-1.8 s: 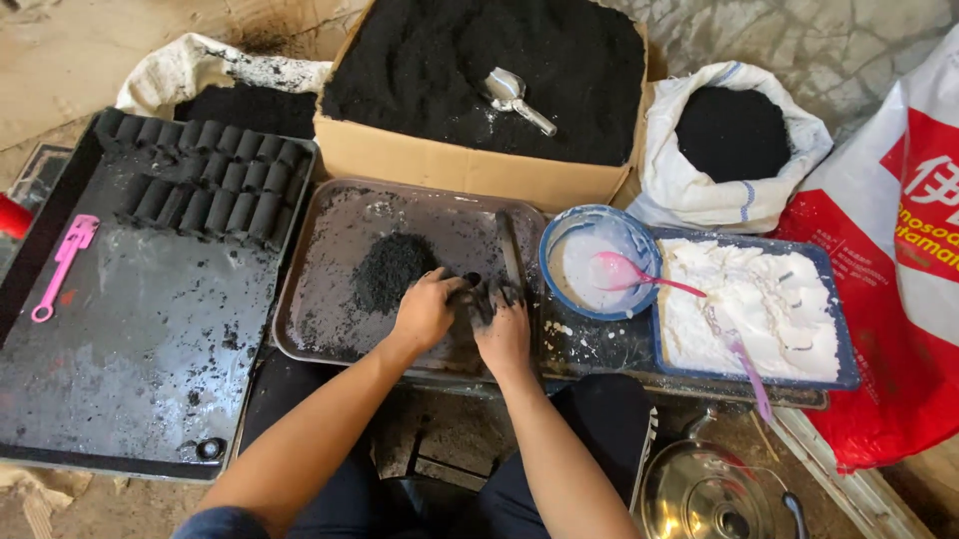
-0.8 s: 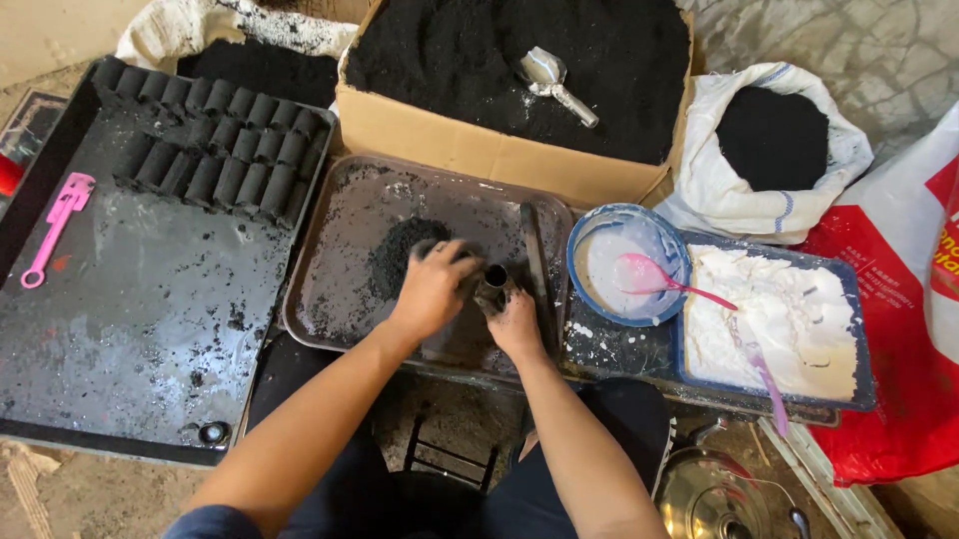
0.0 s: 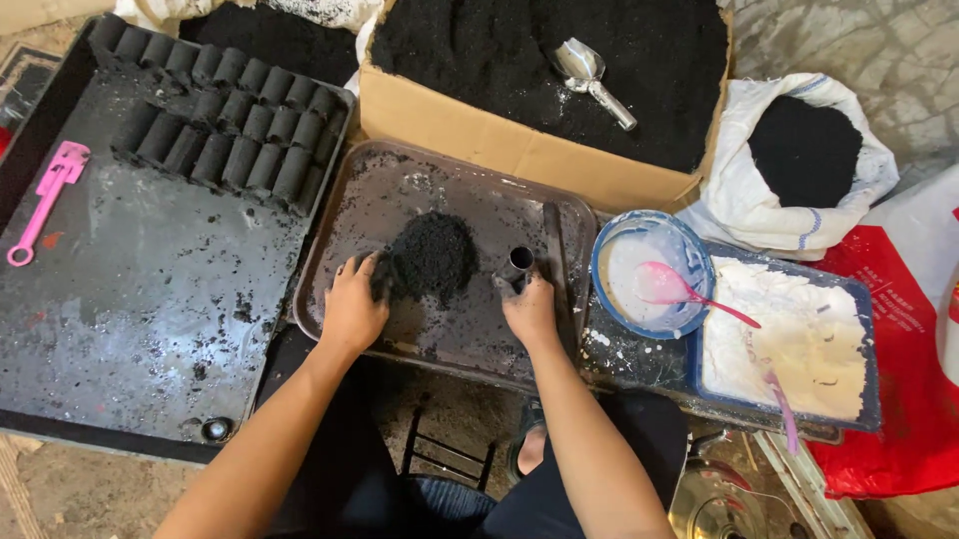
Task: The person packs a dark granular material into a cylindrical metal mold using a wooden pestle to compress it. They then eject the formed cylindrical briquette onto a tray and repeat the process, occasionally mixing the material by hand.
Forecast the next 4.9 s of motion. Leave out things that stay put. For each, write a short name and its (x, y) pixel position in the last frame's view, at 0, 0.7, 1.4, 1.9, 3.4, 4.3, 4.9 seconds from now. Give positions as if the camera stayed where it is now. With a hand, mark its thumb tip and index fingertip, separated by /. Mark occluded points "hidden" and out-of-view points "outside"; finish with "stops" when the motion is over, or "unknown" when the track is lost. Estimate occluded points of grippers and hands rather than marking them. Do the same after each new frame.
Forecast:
heap of damp black charcoal mixture: (433, 255) (437, 252) (439, 254) (444, 248) (440, 256) (453, 262) (453, 262)
left hand: (388, 286)/(378, 257) (441, 300)/(428, 234) (418, 253)/(434, 243) (447, 253)/(454, 228) (425, 264)/(439, 259) (506, 253)/(511, 253) (510, 264)/(514, 263)
right hand: (505, 279)/(512, 278) (511, 304)/(516, 298) (505, 283)/(514, 286) (511, 296)/(516, 296) (509, 298)/(515, 297) (509, 289)/(515, 286) (509, 300)/(517, 290)

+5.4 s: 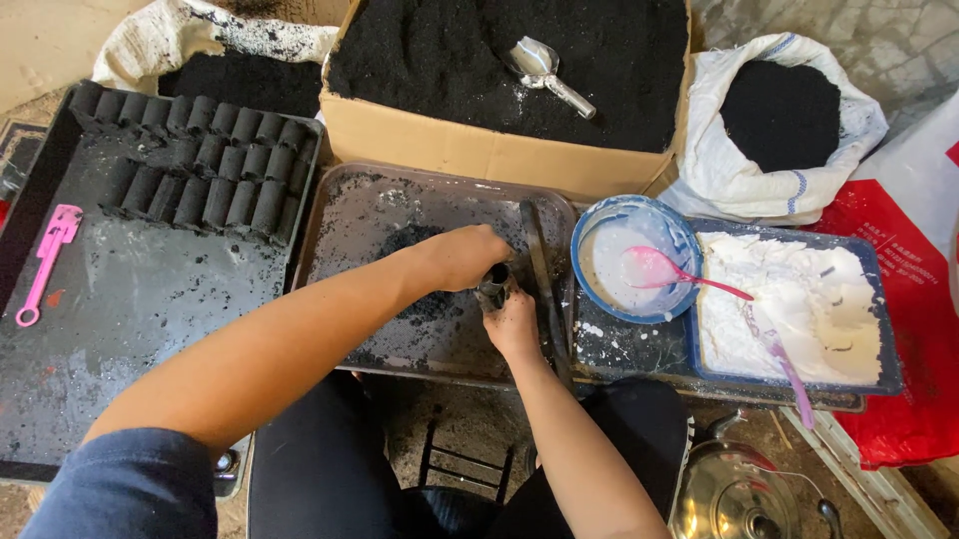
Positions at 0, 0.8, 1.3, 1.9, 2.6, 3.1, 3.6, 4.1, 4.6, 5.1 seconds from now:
left hand: (487, 264)/(492, 266) (488, 263)/(497, 265) (468, 306)/(480, 274) (428, 318)/(451, 282) (416, 285)/(423, 276) (424, 265)/(442, 256) (464, 263)/(476, 256) (478, 254)/(488, 250) (484, 258)/(488, 255) (485, 260)/(491, 258)

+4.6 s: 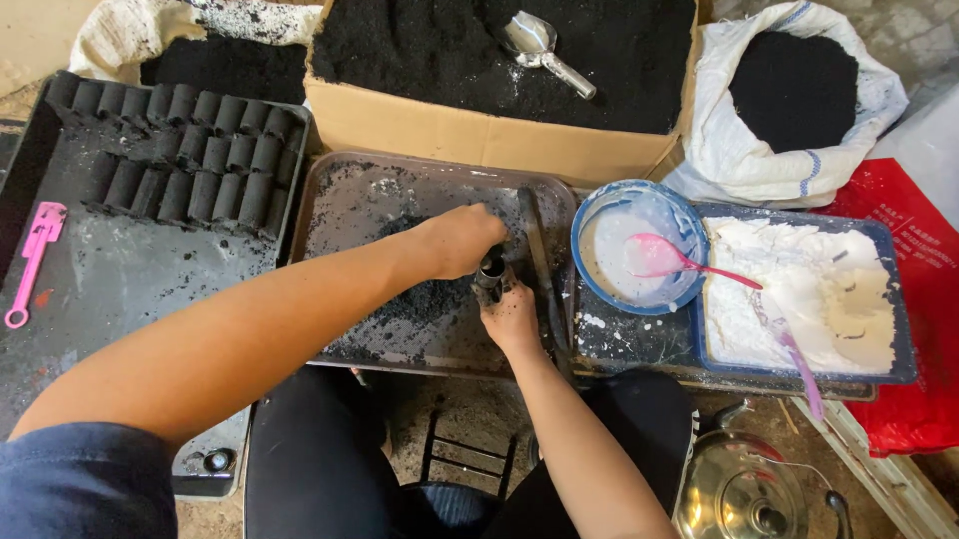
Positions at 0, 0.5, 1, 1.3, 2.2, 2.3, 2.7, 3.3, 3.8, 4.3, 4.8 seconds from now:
heap of damp black charcoal mixture: (417, 280) (417, 280) (417, 280) (417, 280) (402, 268) (402, 263) (406, 292) stops
left hand: (480, 251)/(485, 248) (481, 254)/(488, 252) (477, 250)/(491, 252) (466, 263)/(476, 245) (413, 321)/(426, 310) (417, 319)/(431, 308) (478, 264)/(479, 253) (482, 248)/(477, 251) (482, 252)/(471, 254) (490, 249)/(481, 247) (500, 245)/(498, 241)

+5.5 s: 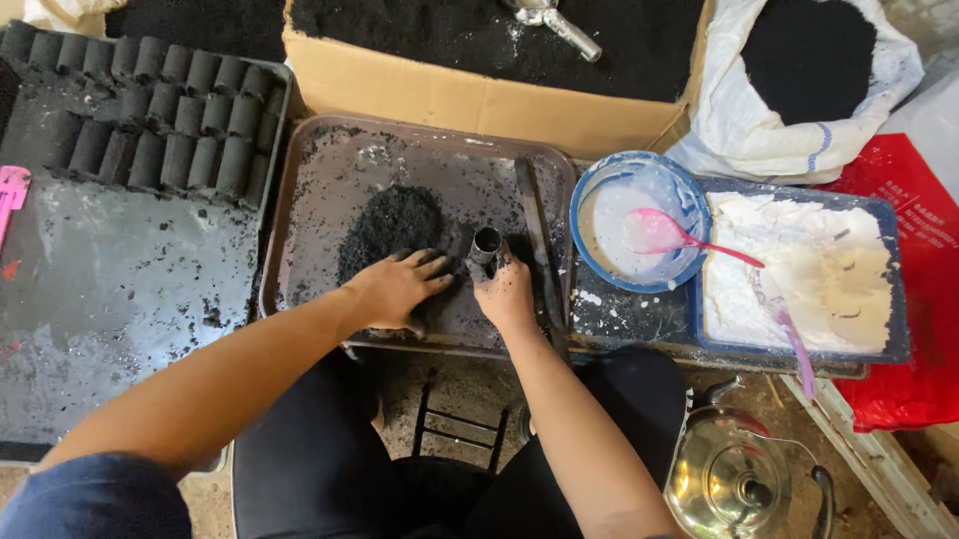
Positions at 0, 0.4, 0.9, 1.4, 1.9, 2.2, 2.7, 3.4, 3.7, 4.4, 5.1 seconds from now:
heap of damp black charcoal mixture: (393, 240) (395, 234) (402, 256) (400, 263) (400, 263) (400, 263) (402, 239) (399, 237) (404, 252) (394, 248) (394, 248)
left hand: (424, 335)/(448, 281) (394, 306)/(408, 291) (451, 228)/(454, 225) (481, 225)/(495, 222) (480, 219)/(495, 211) (460, 231)/(476, 220) (412, 243)/(363, 224) (391, 274)/(400, 256) (442, 240)/(448, 226) (471, 228)/(480, 217) (468, 231)/(477, 220)

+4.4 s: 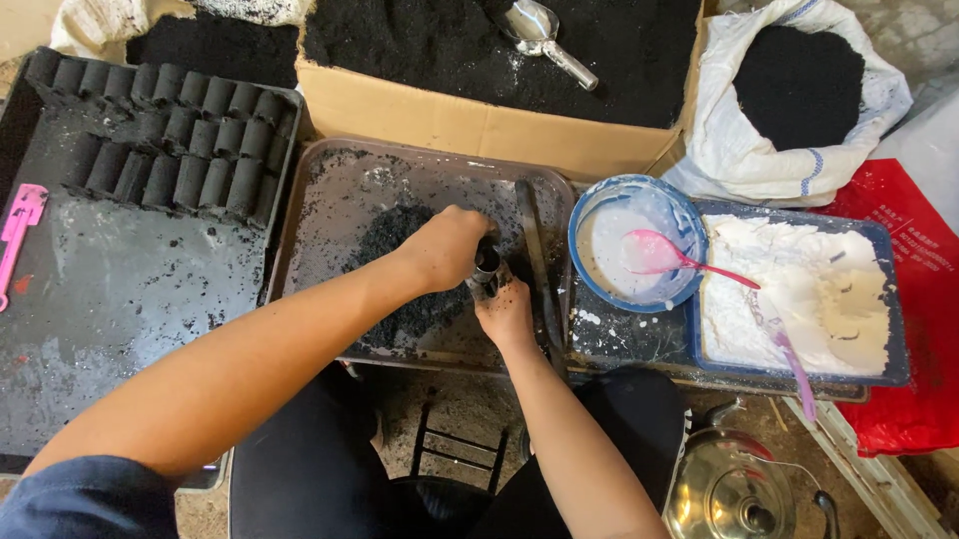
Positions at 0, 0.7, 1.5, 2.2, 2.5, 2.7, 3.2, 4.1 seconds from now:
left hand: (471, 250)/(480, 240) (468, 253)/(477, 243) (472, 252)/(484, 247) (470, 251)/(480, 247) (460, 246)/(474, 229) (474, 286)/(481, 235) (474, 275)/(481, 254) (466, 277)/(473, 246)
right hand: (480, 284)/(485, 283) (478, 287)/(482, 284) (476, 292)/(484, 285) (483, 291)/(488, 284) (480, 294)/(486, 285) (484, 285)/(485, 275) (477, 278)/(484, 275) (485, 264)/(509, 249)

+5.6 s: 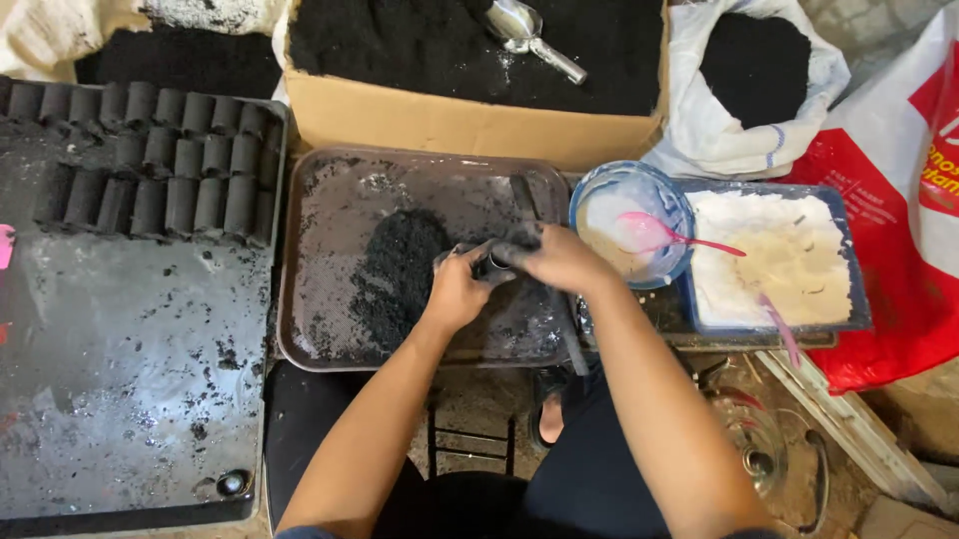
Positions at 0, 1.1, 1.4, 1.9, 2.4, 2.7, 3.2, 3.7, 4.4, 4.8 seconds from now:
heap of damp black charcoal mixture: (400, 274) (421, 264) (414, 263) (419, 262) (416, 263) (424, 282) (433, 285) stops
left hand: (510, 274)/(502, 250) (417, 313)/(430, 263) (419, 312)/(426, 281) (440, 313)/(440, 266) (409, 290)/(426, 281) (451, 263)/(455, 250) (505, 252)/(512, 242) (498, 247)/(503, 241) stops
right hand: (502, 253)/(510, 239) (488, 271)/(500, 260) (488, 268)/(501, 256) (488, 269)/(502, 258) (491, 273)/(500, 260) (488, 275)/(499, 260) (488, 275)/(499, 265) (505, 266)/(501, 255) (490, 278)/(495, 264) (494, 277)/(498, 264)

